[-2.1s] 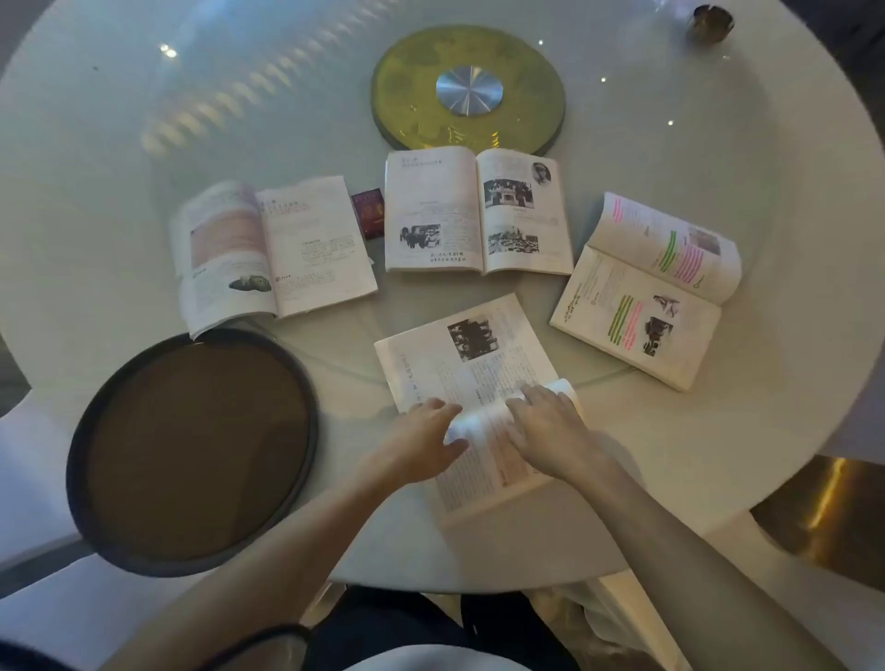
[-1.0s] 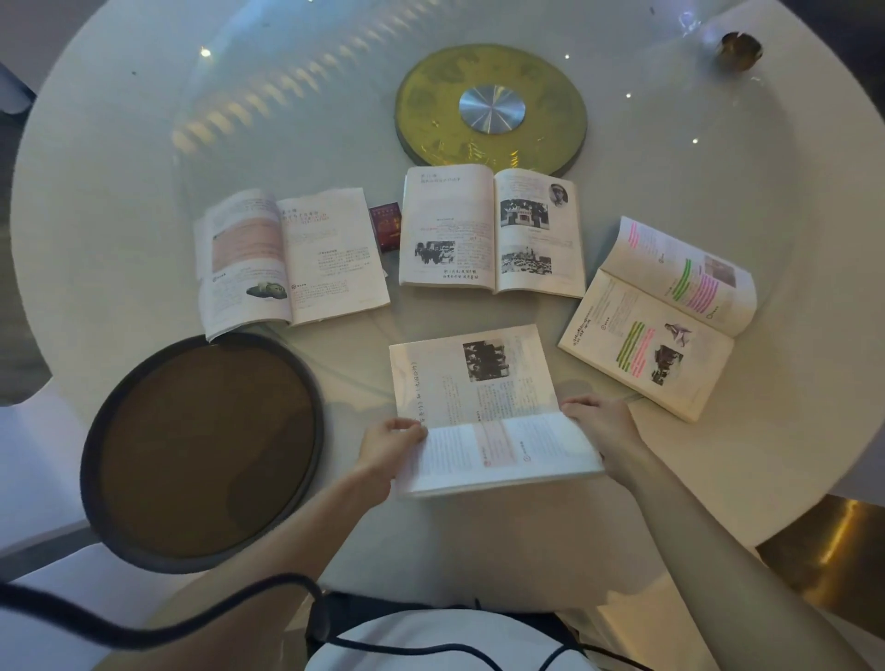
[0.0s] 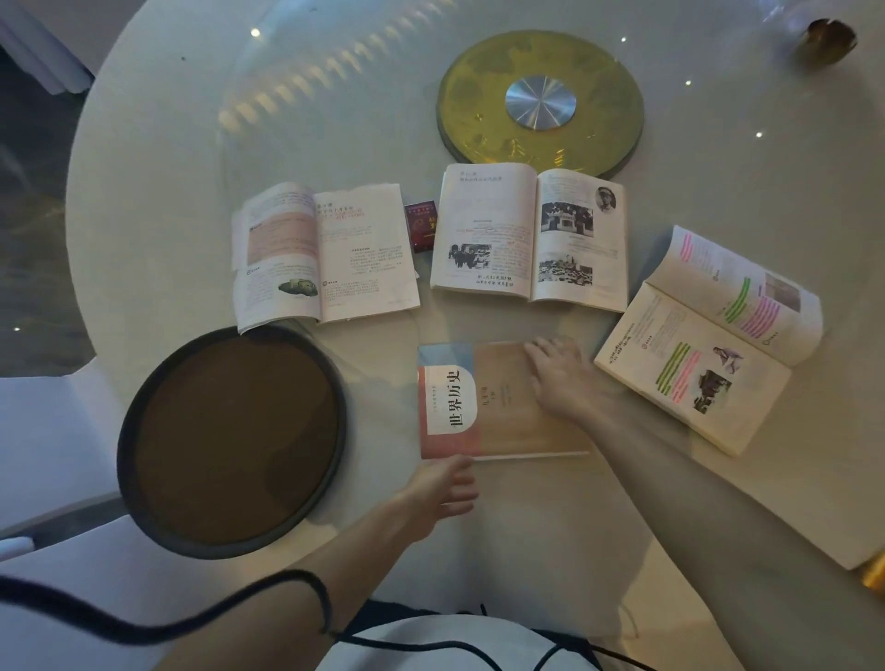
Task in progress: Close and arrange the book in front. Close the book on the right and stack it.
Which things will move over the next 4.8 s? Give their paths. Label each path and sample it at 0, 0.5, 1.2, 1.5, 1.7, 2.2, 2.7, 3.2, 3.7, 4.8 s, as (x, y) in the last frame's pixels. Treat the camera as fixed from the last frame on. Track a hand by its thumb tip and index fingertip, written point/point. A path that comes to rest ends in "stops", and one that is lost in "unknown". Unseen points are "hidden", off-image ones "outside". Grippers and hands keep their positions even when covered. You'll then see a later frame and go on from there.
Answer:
Chinese History textbook with horse chariot cover: (714, 336) (714, 336) (714, 336) (714, 331) (711, 335) (698, 342) (678, 393) (678, 397) (674, 398) (656, 424)
left hand: (468, 460)/(469, 467) (454, 399)/(450, 395) (498, 371)/(489, 350) (602, 351)/(580, 333) (638, 343)/(607, 327) (630, 363)/(599, 357) (589, 408)/(578, 409) (609, 375)/(607, 382) (628, 380)/(625, 389) (633, 425)/(627, 422)
right hand: (537, 376)/(532, 348) (558, 423)/(569, 412) (579, 434)/(590, 427) (697, 410)/(707, 411) (746, 412)/(758, 421) (746, 433)/(743, 450) (724, 498)/(720, 476) (785, 482)/(775, 473) (759, 403)/(746, 409) (726, 454)/(723, 461)

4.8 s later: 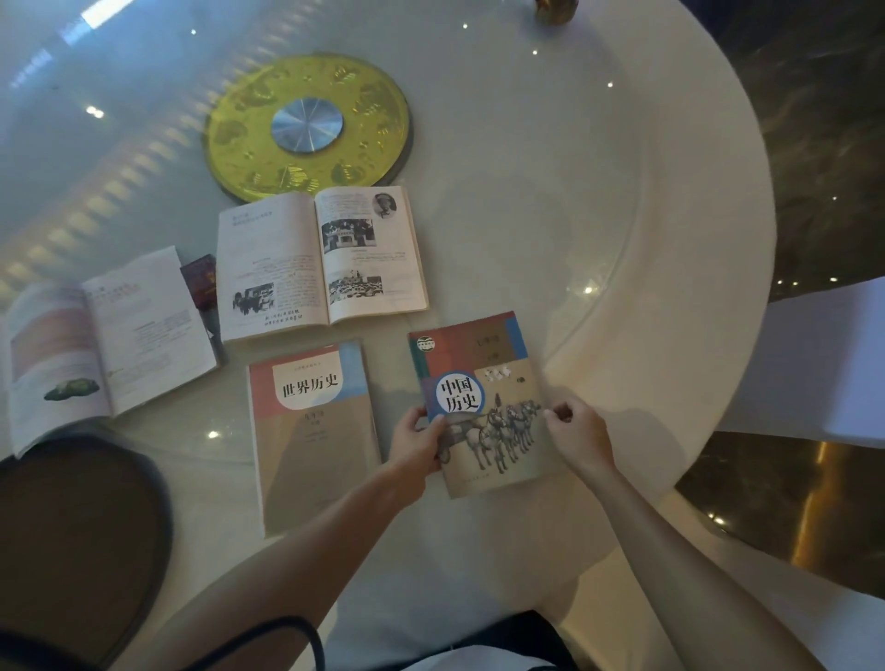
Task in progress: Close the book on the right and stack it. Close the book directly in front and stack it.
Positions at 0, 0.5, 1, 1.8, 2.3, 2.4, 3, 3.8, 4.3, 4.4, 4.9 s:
Chinese History textbook with horse chariot cover: (484, 404) (408, 400) (354, 427) (361, 450) (361, 450) (361, 450) (361, 450) (361, 450) (361, 450) (361, 450) hidden
Chinese History textbook with yellow relief cover: (322, 261) (322, 261) (322, 261) (317, 259) (326, 262) (324, 262) (302, 251) (298, 252) (300, 361) (302, 380) (318, 438)
left hand: (443, 418)/(443, 415) (336, 423)/(340, 419) (266, 470)/(268, 456) (224, 321)/(204, 325) (241, 306)/(244, 317) (239, 309)/(239, 314) (230, 287)/(227, 266) (243, 293)/(250, 282) (239, 400)/(245, 396) (240, 421)/(243, 413) (258, 484)/(265, 467)
right hand: (545, 413)/(546, 420) (448, 415)/(445, 417) (372, 438)/(378, 448) (375, 302)/(402, 301) (381, 275)/(412, 290) (378, 275)/(406, 287) (362, 264)/(352, 248) (301, 257)/(284, 250) (330, 363)/(307, 348) (345, 397)/(325, 390) (379, 460)/(371, 455)

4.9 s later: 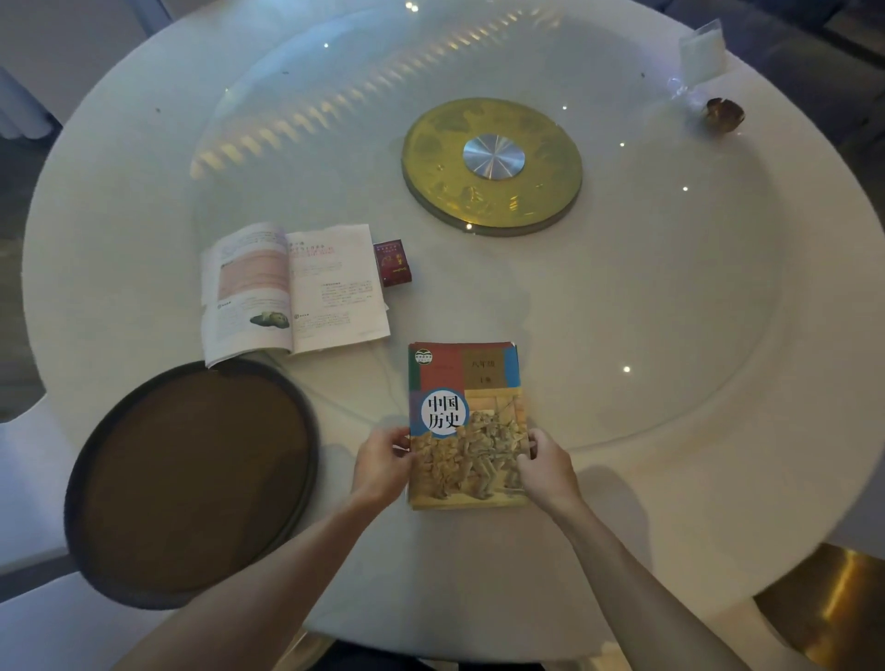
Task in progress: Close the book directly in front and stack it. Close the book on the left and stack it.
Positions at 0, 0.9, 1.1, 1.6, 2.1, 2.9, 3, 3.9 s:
Chinese History textbook with yellow relief cover: (467, 425) (467, 426) (467, 410) (470, 344) stops
left hand: (418, 449)/(423, 436) (416, 441)/(427, 437) (420, 421)/(430, 420) (429, 367)/(437, 354) (375, 333)/(369, 325) (239, 319)/(217, 332) (241, 318)/(229, 333) (212, 290)/(209, 282)
right hand: (526, 460)/(517, 454) (519, 443)/(519, 434) (518, 427)/(514, 427) (518, 359)/(516, 362) (478, 317)/(492, 308) (366, 305)/(388, 308) (361, 303)/(381, 307) (349, 289)/(339, 277)

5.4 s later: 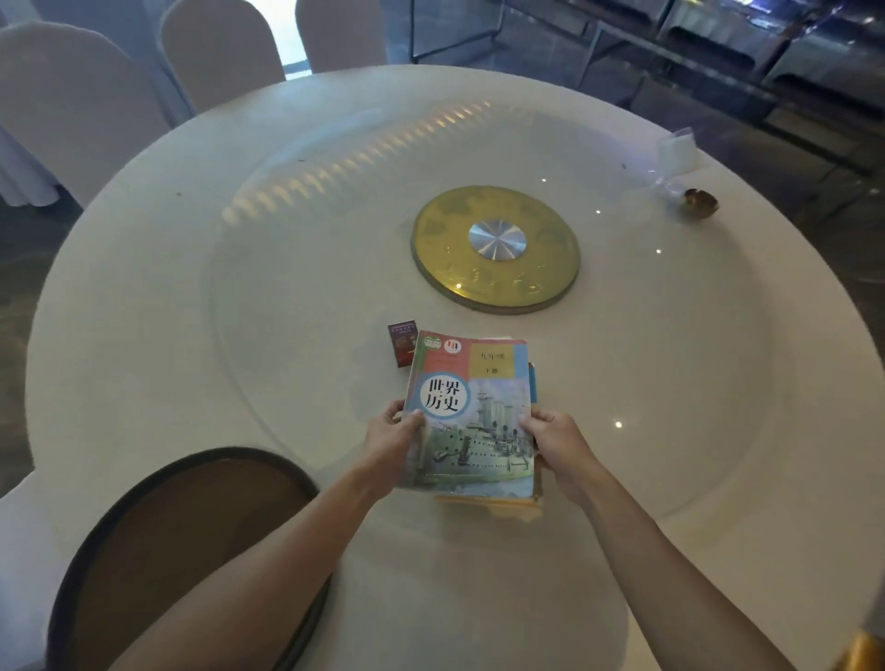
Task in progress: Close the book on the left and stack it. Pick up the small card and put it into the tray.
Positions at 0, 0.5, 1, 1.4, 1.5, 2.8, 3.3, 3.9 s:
World History textbook with warship cover: (469, 416) (488, 427) (488, 427) (487, 424) stops
small dark red card box: (404, 343) (404, 343) (404, 343) (404, 343) (404, 343) (404, 340) (361, 370) (264, 491)
left hand: (420, 416)/(421, 409) (433, 428)/(440, 414) (443, 420)/(444, 407) (446, 424)/(448, 414) (448, 422)/(450, 410) (392, 357)/(400, 348) (348, 379)/(342, 375) (239, 511)/(239, 494)
right hand: (521, 419)/(508, 426) (531, 430)/(526, 434) (538, 440)/(533, 451) (532, 431)/(528, 445) (531, 428)/(527, 439) (414, 345)/(404, 344) (371, 374)/(362, 370) (267, 496)/(276, 486)

